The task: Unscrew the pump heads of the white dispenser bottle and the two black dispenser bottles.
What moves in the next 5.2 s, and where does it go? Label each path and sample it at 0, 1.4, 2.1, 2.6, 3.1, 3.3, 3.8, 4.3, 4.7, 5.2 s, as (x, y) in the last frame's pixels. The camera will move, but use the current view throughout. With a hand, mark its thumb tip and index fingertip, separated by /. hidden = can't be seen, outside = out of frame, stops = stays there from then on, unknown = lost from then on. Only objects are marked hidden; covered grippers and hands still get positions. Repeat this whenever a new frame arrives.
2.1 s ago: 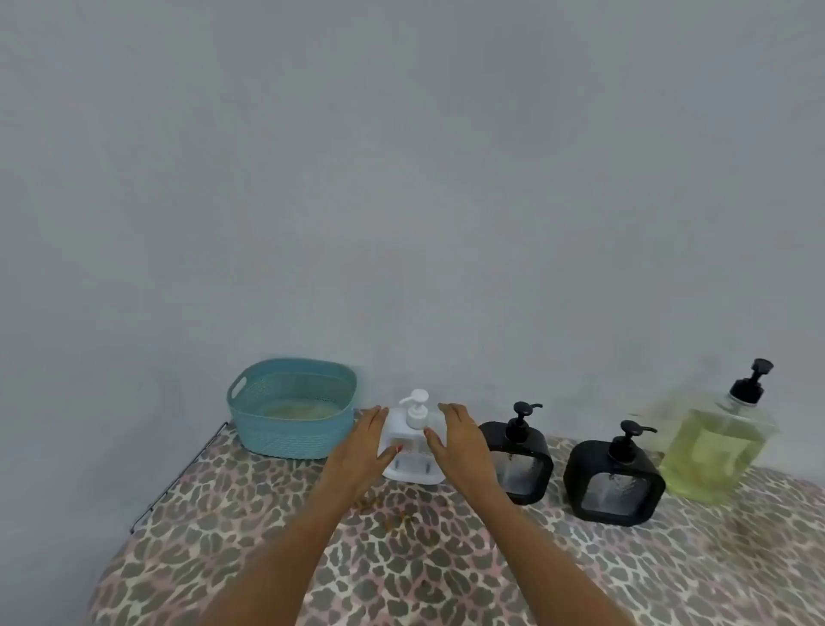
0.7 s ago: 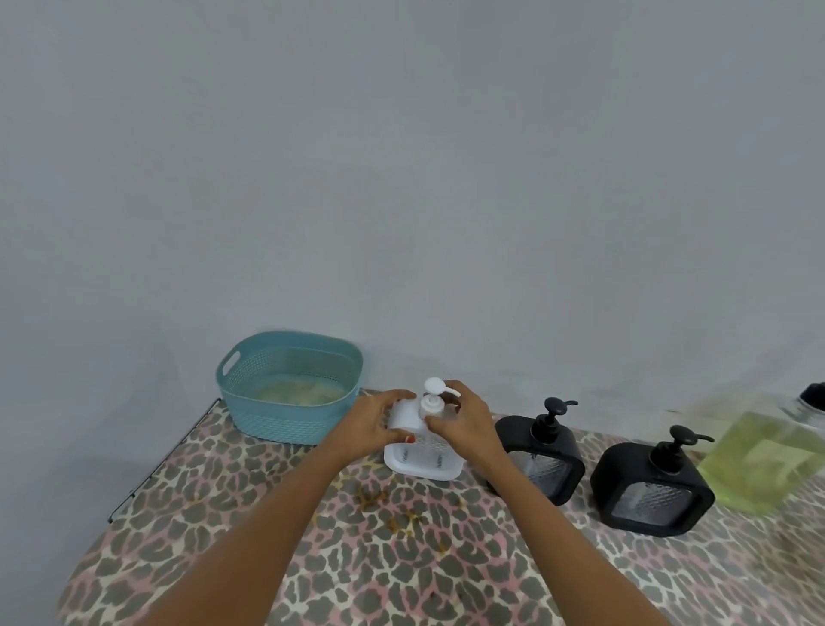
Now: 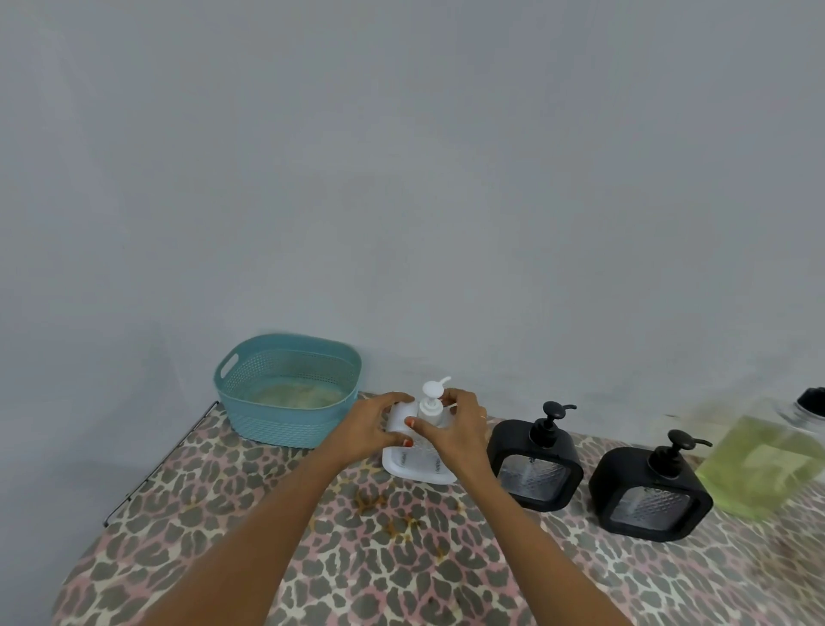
white pump head: (432, 400) (448, 352) (422, 525) (409, 538) (416, 536) stops
left hand: (413, 439)/(412, 395) (403, 440)/(406, 393) (387, 445)/(392, 408) (388, 432)/(391, 403) (515, 452)/(511, 410) (526, 456)/(515, 408) (526, 459)/(520, 423) stops
right hand: (411, 417)/(438, 391) (437, 361)/(455, 338) (410, 501)/(430, 518) (399, 515)/(418, 536) (538, 434)/(561, 429) (526, 432)/(548, 420) (529, 432)/(541, 422) (525, 433)/(548, 421) (528, 436)/(538, 408) (524, 432)/(549, 412)

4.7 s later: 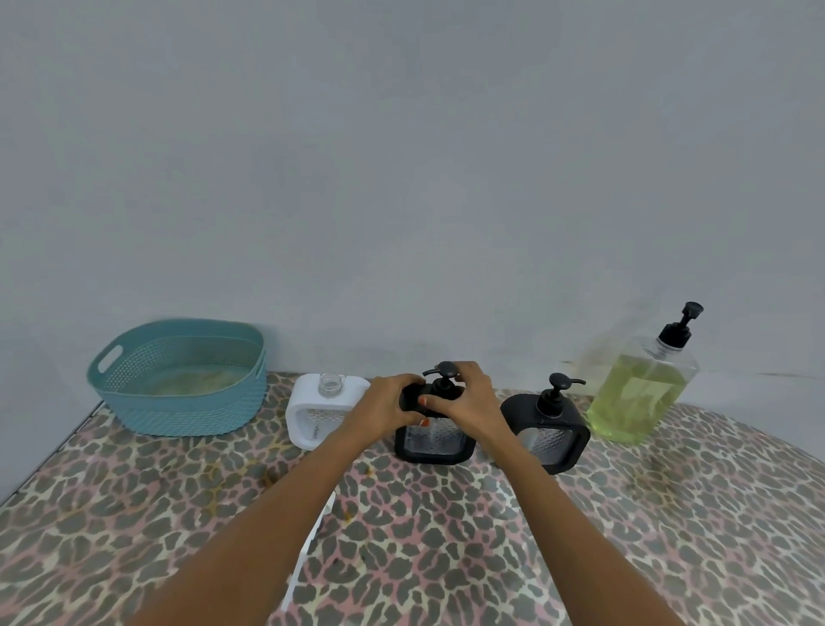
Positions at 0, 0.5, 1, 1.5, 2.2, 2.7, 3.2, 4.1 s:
black dispenser pump head: (443, 382) (444, 382) (449, 379) (468, 318) (446, 487) (435, 513) stops
left hand: (424, 419)/(422, 377) (424, 420)/(422, 379) (423, 419)/(420, 379) (418, 420)/(421, 378) (417, 419)/(419, 379) (415, 420)/(417, 383) (492, 401)/(494, 373) (530, 434)/(530, 399)
right hand: (426, 395)/(437, 367) (421, 392)/(447, 371) (428, 389)/(444, 373) (453, 321)/(472, 307) (429, 473)/(446, 474) (416, 498)/(437, 509) (539, 411)/(555, 417) (538, 410)/(543, 393)

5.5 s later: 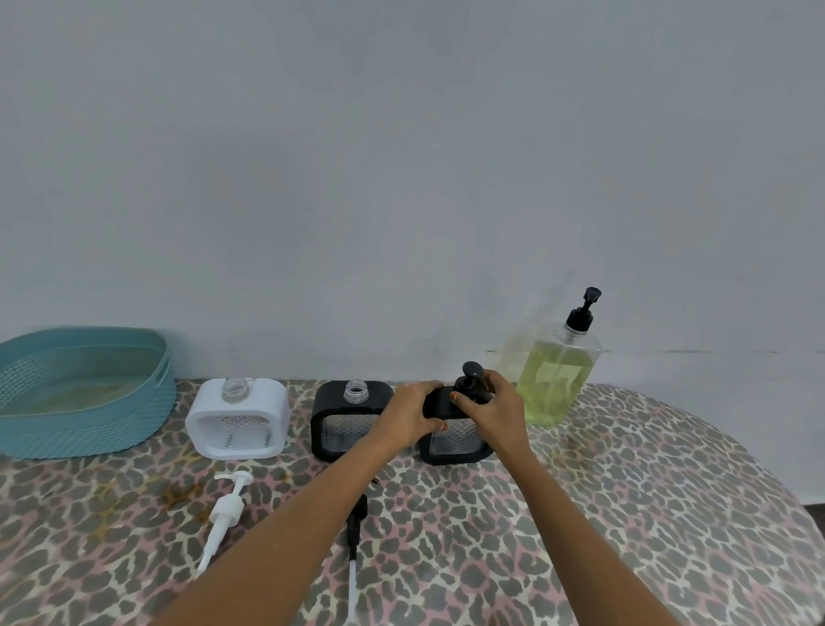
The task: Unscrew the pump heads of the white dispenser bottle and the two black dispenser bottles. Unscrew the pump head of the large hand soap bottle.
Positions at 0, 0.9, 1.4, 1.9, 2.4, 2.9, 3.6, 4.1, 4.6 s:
black dispenser pump head: (470, 382) (498, 443) (479, 499) (485, 512) stops
large clear soap bottle: (557, 377) (557, 377) (557, 377) (557, 377) (556, 374) (571, 391) (487, 510) (445, 523) (441, 529)
black pump with long tube: (580, 319) (580, 319) (580, 319) (580, 319) (578, 319) (591, 334) (507, 410) (463, 438) (464, 438)
left hand: (445, 423)/(443, 380) (450, 424)/(441, 378) (458, 419)/(447, 373) (508, 375)/(504, 349) (562, 367)/(539, 320) (572, 373)/(556, 333) (485, 476)/(467, 411) (443, 509)/(424, 430) (461, 503)/(438, 421)
right hand: (453, 391)/(467, 377) (478, 425)/(495, 426) (460, 492)/(484, 499) (565, 372)/(576, 375) (562, 373)/(581, 332) (581, 389)/(591, 352) (496, 504)/(511, 435) (455, 523)/(470, 441) (432, 448)/(453, 439)

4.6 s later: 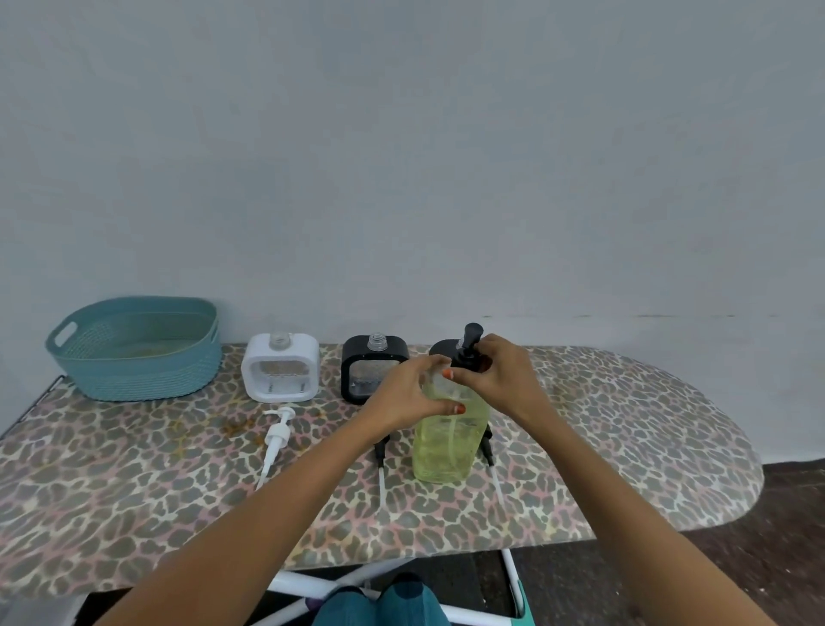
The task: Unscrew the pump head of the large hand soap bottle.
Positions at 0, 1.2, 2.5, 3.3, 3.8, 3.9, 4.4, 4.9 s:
black pump with long tube: (468, 356) (465, 357) (466, 353) (535, 260) (616, 234) (620, 238) (694, 275) (668, 449)
right hand: (444, 366)/(459, 361) (452, 368)/(451, 344) (458, 364)/(462, 332) (519, 265)/(534, 241) (606, 237)/(620, 220) (612, 239)/(625, 224) (699, 267)/(703, 264) (669, 440)/(670, 449)

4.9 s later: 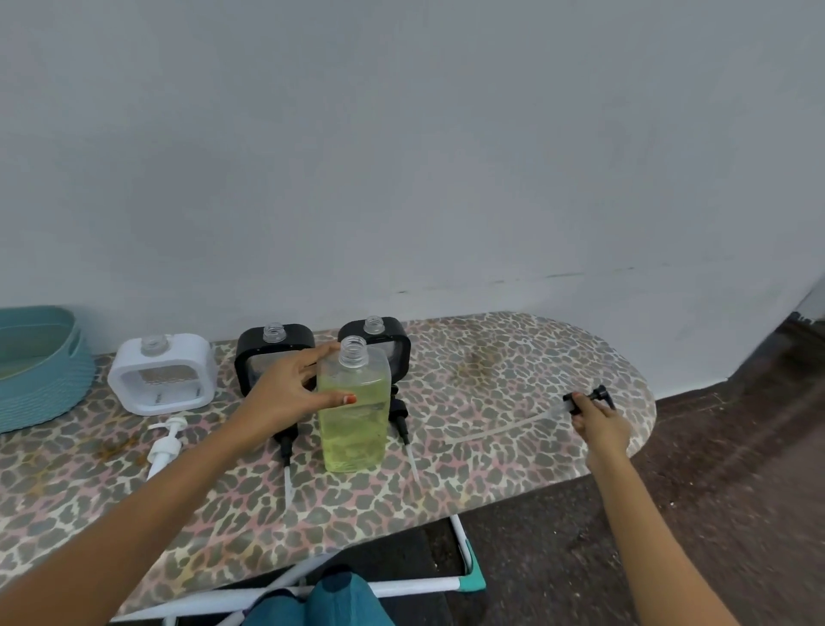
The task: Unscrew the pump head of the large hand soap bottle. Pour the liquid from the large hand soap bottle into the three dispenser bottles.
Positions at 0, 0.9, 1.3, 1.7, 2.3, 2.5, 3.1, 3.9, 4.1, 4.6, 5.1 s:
white dispenser bottle: (164, 374) (164, 374) (164, 374) (164, 374) (166, 370) (165, 371) (71, 401) (167, 500) (162, 502) (175, 499) (180, 499)
large clear soap bottle: (355, 409) (358, 408) (363, 409) (362, 408) (357, 403) (354, 403) (317, 411) (298, 392) (298, 395) (310, 398) (329, 392)
black pump with long tube: (576, 403) (553, 421) stops
left hand: (356, 399)/(346, 338) (363, 394)/(357, 336) (370, 400)/(358, 341) (317, 365)/(310, 329) (161, 391)/(140, 345) (159, 378)/(140, 347) (47, 404)/(72, 358) (164, 500)/(195, 429) (159, 497)/(197, 429) (178, 491)/(201, 431) (193, 486)/(203, 431)
right hand: (572, 395)/(575, 403) (541, 399)/(542, 418) (370, 425)/(379, 355) (352, 430)/(364, 380) (344, 444)/(364, 403) (339, 439)/(365, 399) (289, 435)/(330, 367) (289, 420)/(306, 359) (289, 418)/(304, 363) (308, 408)/(305, 363) (331, 406)/(321, 358)

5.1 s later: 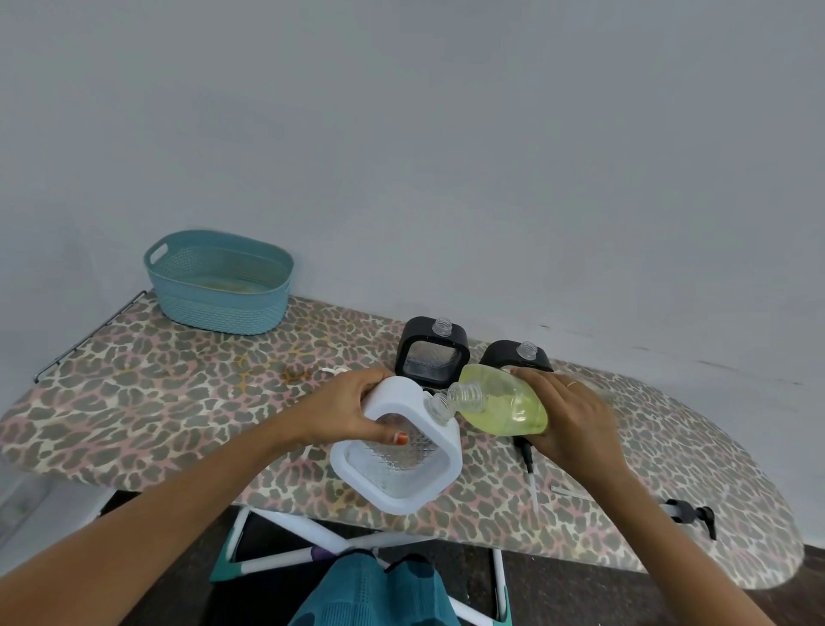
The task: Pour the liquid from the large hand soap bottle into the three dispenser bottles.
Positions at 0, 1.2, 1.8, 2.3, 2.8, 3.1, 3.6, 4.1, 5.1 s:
white dispenser bottle: (398, 445) (404, 447) (406, 448) (408, 448) (414, 449) (416, 450) (418, 451) (420, 453) (425, 454)
large clear soap bottle: (511, 401) (522, 397) (527, 394) (530, 392) (533, 389) (534, 388) (536, 387) stops
left hand: (411, 439)/(412, 396) (411, 442)/(416, 399) (413, 443)/(419, 396) (415, 445)/(418, 395) (426, 444)/(421, 393) (427, 442)/(419, 394) (427, 448)/(420, 395) stops
right hand: (507, 414)/(514, 370) (520, 411)/(523, 366) (525, 408)/(525, 361) (531, 408)/(529, 360) (534, 405)/(530, 358) (533, 404)/(531, 358) (536, 402)/(535, 356) (532, 399)/(537, 352) (531, 398)/(540, 353)

